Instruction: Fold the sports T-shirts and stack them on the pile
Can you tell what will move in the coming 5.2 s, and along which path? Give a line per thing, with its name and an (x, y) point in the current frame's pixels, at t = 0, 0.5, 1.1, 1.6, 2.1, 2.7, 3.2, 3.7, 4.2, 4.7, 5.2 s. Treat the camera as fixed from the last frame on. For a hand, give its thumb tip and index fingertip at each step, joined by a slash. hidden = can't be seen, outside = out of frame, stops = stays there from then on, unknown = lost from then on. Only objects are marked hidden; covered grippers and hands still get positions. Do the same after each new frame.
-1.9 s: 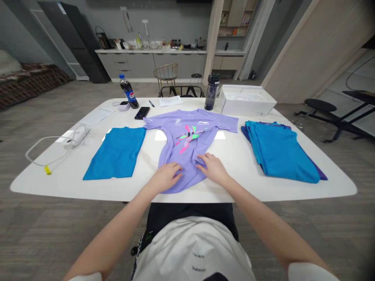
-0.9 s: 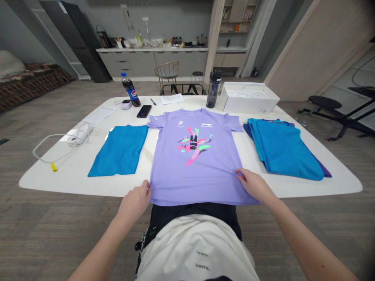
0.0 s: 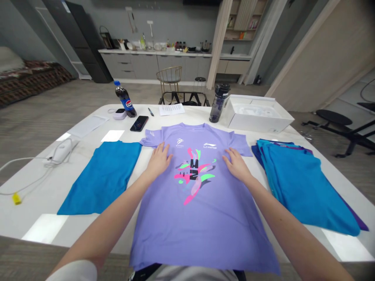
lavender T-shirt with neon print: (196, 183) (194, 177) (196, 174) (196, 170) (196, 171) (196, 180) (194, 181) (195, 182) (198, 177) (199, 173) (195, 173)
left hand: (172, 154)/(168, 145) (157, 136)/(151, 132) (167, 132)/(164, 128) (187, 129)/(184, 125) (195, 139)/(193, 133) (192, 177)/(196, 166) (188, 235)/(196, 214) (198, 151)/(203, 147) (214, 126)/(216, 124) (215, 126)/(216, 126) unknown
right hand: (223, 156)/(224, 150) (222, 136)/(225, 134) (227, 134)/(233, 130) (199, 132)/(202, 128) (201, 141)/(202, 134) (202, 179)/(198, 167) (210, 242)/(198, 218) (236, 145)/(234, 142) (240, 134)/(240, 133) (246, 136)/(249, 140) (197, 119)/(195, 122)

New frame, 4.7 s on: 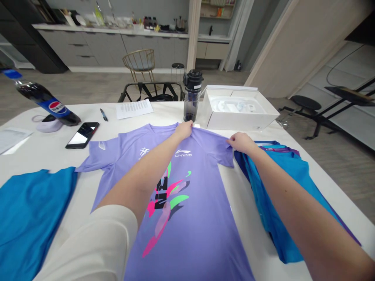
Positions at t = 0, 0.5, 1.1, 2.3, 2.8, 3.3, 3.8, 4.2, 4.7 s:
lavender T-shirt with neon print: (173, 195) (162, 207) (159, 200) (149, 220) (138, 256) (125, 273) outside (128, 263) (143, 223)
right hand: (228, 140)/(231, 144) (159, 126)/(158, 130) (183, 126)/(183, 127) (209, 243)/(219, 241) outside outside outside outside (181, 181)/(181, 175)

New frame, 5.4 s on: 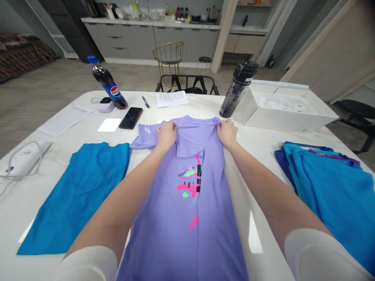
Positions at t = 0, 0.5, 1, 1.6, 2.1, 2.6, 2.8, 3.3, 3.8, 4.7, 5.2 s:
lavender T-shirt with neon print: (187, 191) (186, 190) (185, 186) (191, 189) (194, 188) (194, 198) (194, 198) (195, 205) (197, 214) (203, 230) (205, 230)
left hand: (175, 127)/(176, 126) (152, 132)/(150, 128) (163, 124)/(159, 126) (184, 127)/(184, 125) (192, 118)/(191, 114) (194, 149)/(194, 139) (192, 151)/(193, 144) (178, 189)/(177, 182) (164, 220)/(156, 215) outside outside
right hand: (219, 125)/(218, 125) (175, 126)/(172, 119) (171, 120)/(169, 119) (204, 136)/(209, 138) (220, 124)/(222, 126) (216, 151)/(213, 144) (217, 150)/(213, 144) (212, 159)/(210, 153) (180, 187)/(175, 185) (202, 236)/(194, 233) (222, 269)/(210, 265)

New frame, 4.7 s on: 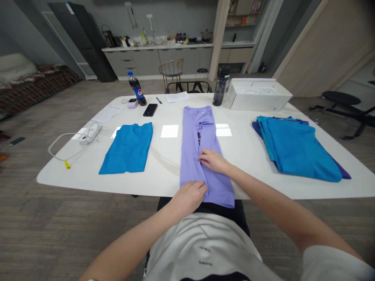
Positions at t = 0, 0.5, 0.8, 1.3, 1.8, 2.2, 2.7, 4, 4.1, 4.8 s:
lavender T-shirt with neon print: (202, 152) (203, 153) (204, 152) (205, 143) (201, 126) (202, 117) (200, 126) (201, 125) (202, 134) (204, 158)
left hand: (202, 193)/(205, 194) (187, 182)/(199, 183) (181, 185)/(193, 188) (190, 168)/(197, 170) (191, 115)/(187, 112) (190, 105)/(192, 100) (198, 116)/(196, 112) (186, 145)/(190, 145) (185, 155)/(190, 155) (189, 134)/(184, 128)
right hand: (202, 160)/(198, 160) (214, 173)/(207, 174) (234, 183)/(227, 188) (230, 166)/(227, 168) (211, 114)/(213, 120) (214, 101)/(214, 105) (201, 113)/(202, 110) (216, 144)/(214, 146) (219, 155)/(217, 157) (216, 132)/(222, 129)

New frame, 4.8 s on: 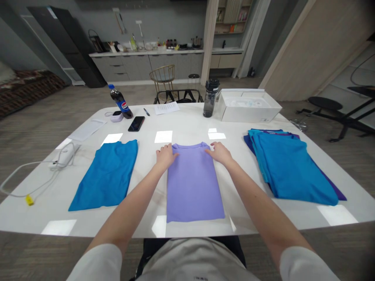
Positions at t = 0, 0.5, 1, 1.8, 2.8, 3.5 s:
lavender T-shirt with neon print: (193, 181) (200, 180) outside (276, 158) stops
blue T-shirt with white logo: (107, 174) (107, 174) (107, 174) (107, 174) (116, 174) (119, 170)
left hand: (177, 154)/(171, 147) (186, 152)/(187, 151) (305, 144)/(292, 142) (204, 155)/(208, 152) (111, 151)/(109, 150) (157, 174)/(161, 175)
right hand: (206, 150)/(211, 146) (220, 155)/(220, 154) outside (225, 152)/(222, 151) (157, 157)/(158, 155) (156, 170)/(154, 165)

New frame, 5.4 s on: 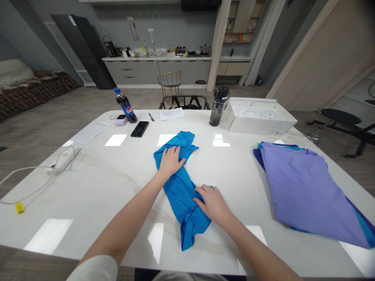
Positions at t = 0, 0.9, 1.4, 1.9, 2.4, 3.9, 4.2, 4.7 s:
blue T-shirt with white logo: (180, 183) (177, 184) (176, 181) (185, 178) (183, 172) (188, 178) (186, 194) (185, 199)
left hand: (182, 158)/(181, 151) (139, 145)/(138, 142) (162, 152)/(161, 146) (165, 151)/(164, 144) (159, 134)/(157, 129) (182, 219)/(178, 214) (136, 236)/(130, 244) (145, 246)/(145, 242)
right hand: (195, 198)/(194, 192) (180, 151)/(183, 146) (198, 143)/(195, 143) (214, 145)/(214, 143) (203, 143)/(206, 139) (221, 216)/(221, 212) (235, 240)/(239, 243) (242, 247)/(239, 239)

